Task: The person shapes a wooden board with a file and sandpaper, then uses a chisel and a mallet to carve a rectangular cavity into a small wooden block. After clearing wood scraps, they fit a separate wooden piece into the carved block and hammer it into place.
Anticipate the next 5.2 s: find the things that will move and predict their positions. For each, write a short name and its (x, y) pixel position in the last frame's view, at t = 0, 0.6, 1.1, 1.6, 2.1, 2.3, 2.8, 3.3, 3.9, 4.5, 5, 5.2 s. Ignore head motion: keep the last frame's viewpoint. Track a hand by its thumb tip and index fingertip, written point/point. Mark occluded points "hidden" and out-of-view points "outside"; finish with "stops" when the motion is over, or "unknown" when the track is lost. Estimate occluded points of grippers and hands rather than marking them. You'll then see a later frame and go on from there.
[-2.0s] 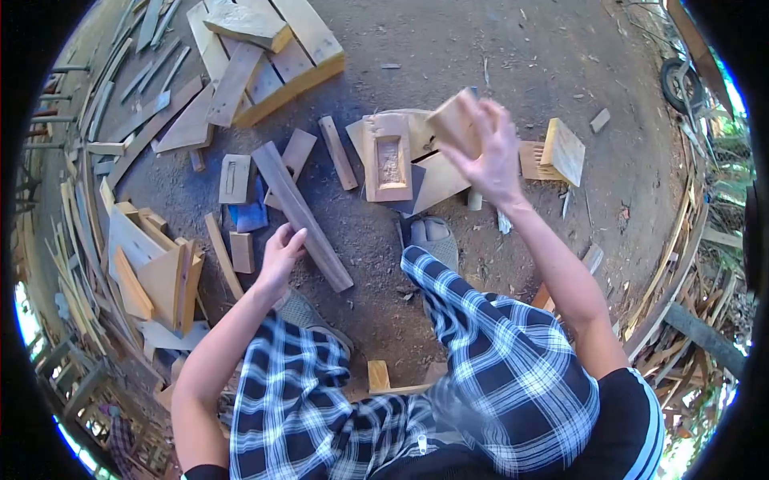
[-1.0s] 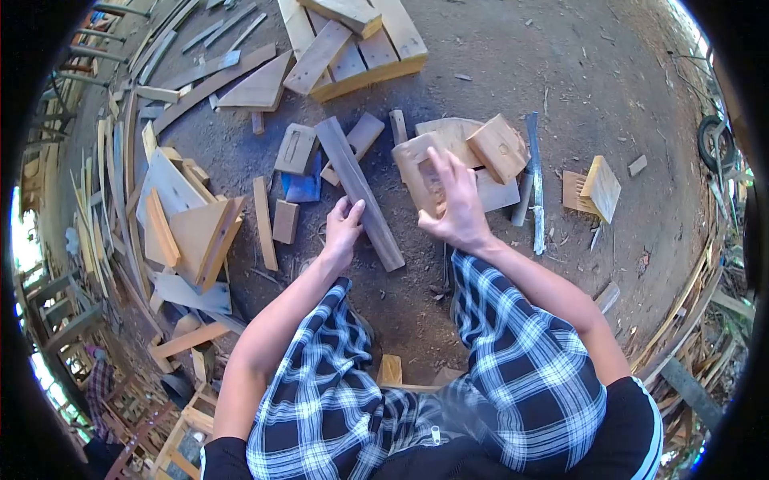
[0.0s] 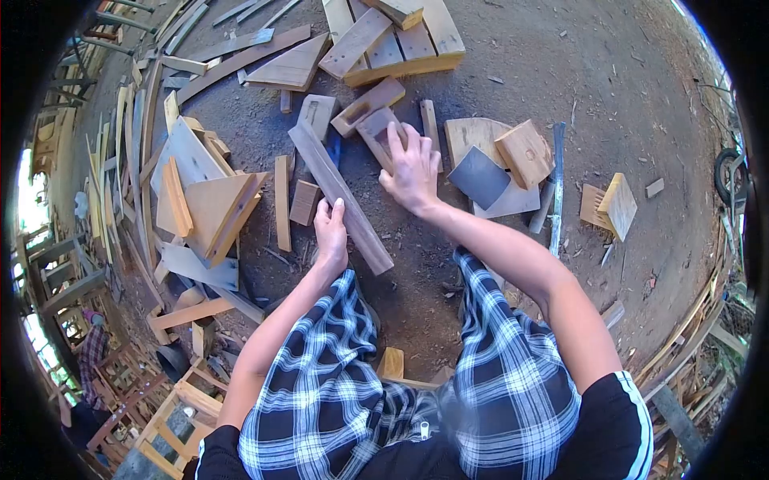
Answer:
solid square wooden block: (525, 154) (525, 154) (495, 147) (490, 148) (490, 148) (490, 148) (490, 148) (490, 148) (490, 148) (486, 145) (515, 176) (517, 177)
wooden block with rectangular cavity: (383, 138) (393, 173) (378, 160) stops
long dark wooden board: (340, 198) (330, 175) stops
dark square sandpaper sheet: (479, 178) (479, 178) (466, 176) (454, 178) stops
wooden-handled chisel: (543, 204) (543, 204) (543, 204) (543, 204) (549, 204) (565, 206) (466, 205) (419, 174) (397, 122) (333, 178) (296, 180) (277, 184)
left hand: (338, 199)/(343, 194) (331, 180)/(318, 168) (427, 207)/(409, 154) (429, 218)/(400, 140) (403, 244)/(364, 161) (384, 247)/(335, 155) (322, 261)/(255, 171) (279, 257)/(208, 178) (248, 231)/(183, 164) (345, 160)/(352, 174) (317, 152)/(319, 172) (290, 152)/(292, 174)
right hand: (389, 174)/(393, 125) (412, 210)/(418, 165) (488, 177)/(523, 132) (530, 215)/(550, 191) (534, 223)/(553, 207) (563, 229)/(565, 211) (484, 218)/(477, 191) (421, 174)/(429, 152) (369, 142)/(377, 118) (480, 171)/(502, 123) (508, 198)/(535, 156) (509, 200)/(538, 158)

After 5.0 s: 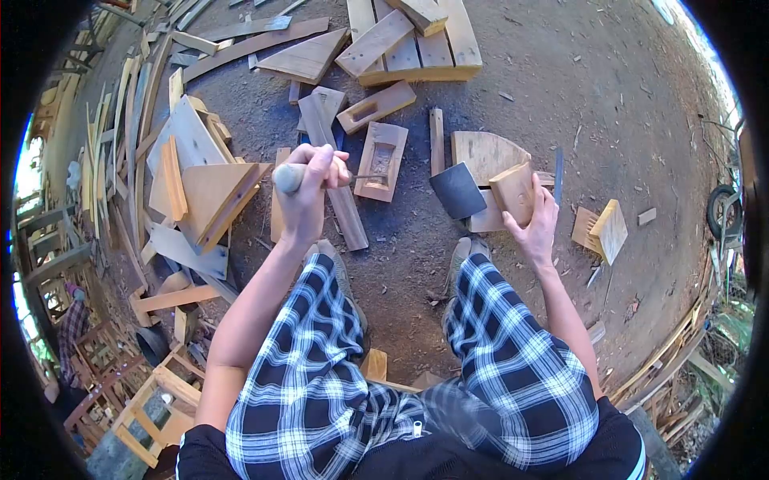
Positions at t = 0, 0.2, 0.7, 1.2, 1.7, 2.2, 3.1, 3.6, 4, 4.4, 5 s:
wooden-handled chisel: (309, 178) (287, 179) (309, 175) (311, 197) (287, 144) (343, 110) (351, 110) (305, 108) (348, 79) (360, 82) (375, 94)
thick oblong piece of lumber: (418, 11) (418, 11) (418, 11) (463, 32) (462, 63) (469, 159) (365, 57) (412, 151) (439, 135) (443, 130) (347, 48)
left hand: (331, 151)/(330, 172) (302, 147)/(302, 169) (343, 151)/(334, 161) (367, 174)/(353, 185) (322, 109)/(321, 124) (385, 88)/(378, 109) (400, 100)/(395, 109) (337, 71)/(328, 93) (385, 62)/(385, 79) (396, 70)/(391, 89) (413, 78)/(405, 84)
right hand: (506, 214)/(538, 177) (508, 217)/(541, 179) (435, 37)/(458, 7) (476, 50)/(489, 34) (458, 89)/(474, 75) (465, 177)/(467, 166) (398, 102)/(397, 28) (416, 182)/(427, 136) (438, 159)/(452, 128) (442, 155)/(457, 121) (384, 94)/(380, 21)

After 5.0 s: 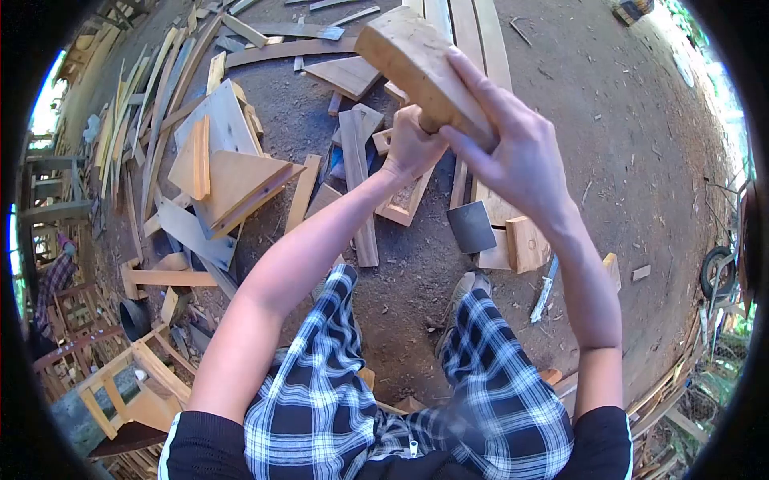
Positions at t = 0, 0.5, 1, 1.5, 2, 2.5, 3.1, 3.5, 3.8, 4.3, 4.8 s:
wooden-handled chisel: (428, 124) (400, 123) (403, 117) (418, 130) (356, 115) (400, 116) (420, 121) (415, 126) (419, 122) (383, 107) (443, 111)
thick oblong piece of lumber: (424, 78) (494, 88) (476, 125) (443, 79) (469, 112) (476, 139) (522, 112) (422, 85) (428, 93) (477, 156) (497, 146)
left hand: (460, 116)/(451, 119) (432, 117)/(426, 127) (432, 107)/(426, 123) (445, 125)/(440, 128) (376, 88)/(369, 101) (431, 103)/(424, 116) (452, 119)/(444, 125) (452, 117)/(445, 117) (453, 121)/(448, 124) (407, 79)/(399, 93) (473, 115)/(464, 120)
right hand: (445, 127)/(456, 62) (482, 138)/(514, 69) (472, 161)/(500, 110) (458, 132)/(470, 69) (469, 148)/(495, 99) (472, 165)/(497, 124) (479, 106)/(520, 10) (451, 122)/(460, 39) (453, 130)/(467, 44) (473, 182)/(494, 150) (490, 170)/(515, 142)

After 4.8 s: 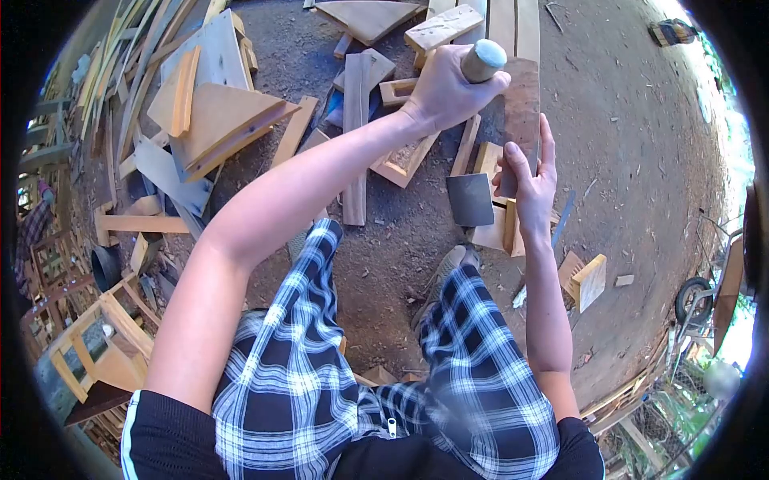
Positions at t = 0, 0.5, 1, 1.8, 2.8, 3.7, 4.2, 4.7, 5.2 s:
wooden-handled chisel: (475, 68) (455, 81) (430, 92) (465, 162) (424, 91) (465, 153) (414, 78) (426, 85) (460, 115)
thick oblong piece of lumber: (521, 120) (517, 122) (514, 121) (533, 147) (565, 159) (645, 181) (572, 150) (566, 155) (530, 123)
left hand: (508, 81)/(495, 84) (499, 95)/(475, 77) (472, 88)/(460, 103) (501, 164)/(484, 156) (466, 79)/(455, 100) (509, 154)/(484, 153) (455, 64)/(445, 81) (468, 75)/(456, 91) (501, 116)/(481, 111)
right hand: (511, 143)/(539, 121) (504, 150)/(532, 124) (500, 149)/(531, 122) (520, 214)/(569, 155) (538, 207)/(591, 163) (580, 223)/(581, 187) (537, 204)/(595, 156) (537, 204)/(592, 161) (506, 189)/(567, 119)

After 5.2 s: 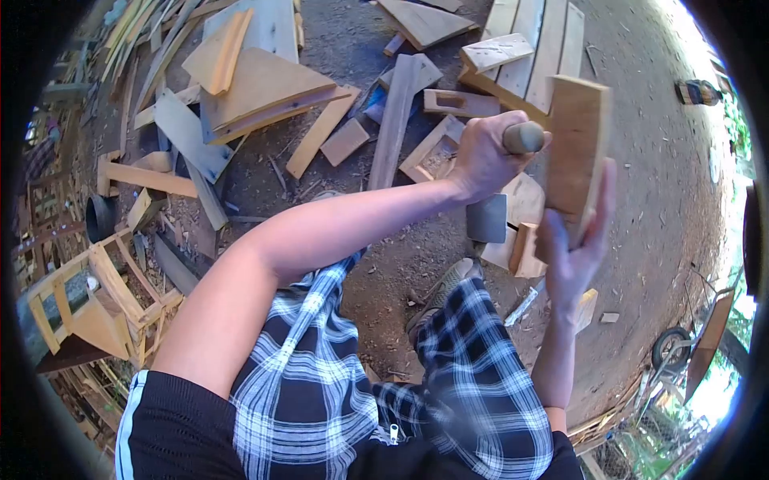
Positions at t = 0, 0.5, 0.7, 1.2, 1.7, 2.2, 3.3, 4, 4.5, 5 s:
wooden-handled chisel: (508, 139) (519, 187) (523, 195) (519, 196) (510, 120) (487, 105) (526, 170) (418, 81) (473, 96) (482, 107)
thick oblong piece of lumber: (574, 162) (589, 183) (591, 193) (590, 203) (617, 208) (593, 208) (580, 200) (572, 203) stops
left hand: (545, 148)/(528, 140) (540, 201)/(534, 185) (544, 210)/(539, 195) (538, 205)/(533, 196) (545, 127)/(534, 129) (525, 114)/(513, 121) (549, 184)/(536, 173) (438, 49)/(427, 68) (509, 96)/(495, 115) (522, 111)/(505, 125)
right hand: (541, 214)/(606, 166) (557, 226)/(611, 190) (566, 229)/(609, 197) (564, 245)/(602, 214) (581, 245)/(630, 219) (559, 245)/(609, 215) (558, 235)/(611, 207) (545, 236)/(593, 207) stops

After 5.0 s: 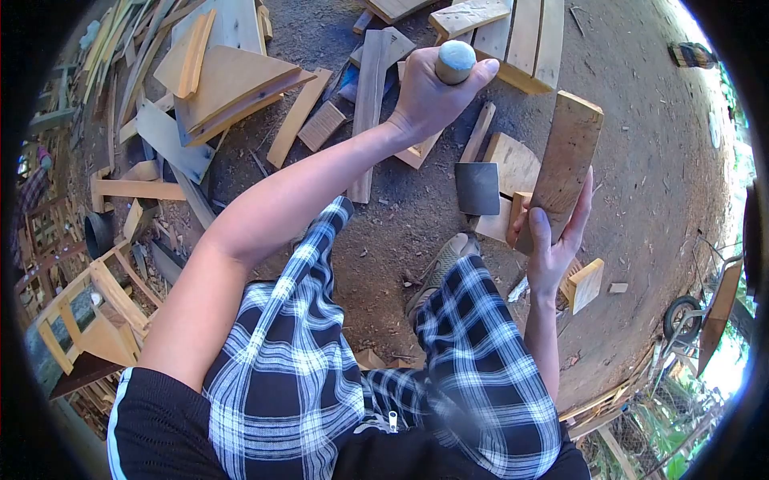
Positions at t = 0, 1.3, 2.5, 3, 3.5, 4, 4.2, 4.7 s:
wooden-handled chisel: (451, 68) (513, 143) (474, 68) (511, 143) (401, 36) (455, 72) (469, 88) (499, 149)
thick oblong piece of lumber: (564, 168) (661, 195) (585, 157) (653, 210) (592, 169) (580, 169) (573, 163) (651, 197)
left hand: (495, 68)/(479, 85) (550, 146)/(521, 146) (517, 64)/(497, 82) (541, 153)/(523, 142) (439, 20)/(428, 38) (495, 71)/(478, 88) (510, 89)/(491, 101) (527, 167)/(519, 152)
right hand: (535, 209)/(587, 172) (591, 216)/(627, 172) (549, 198)/(609, 167) (567, 227)/(614, 191) (561, 201)/(616, 180) (549, 204)/(600, 178) (538, 203)/(600, 171) (551, 241)/(611, 182)

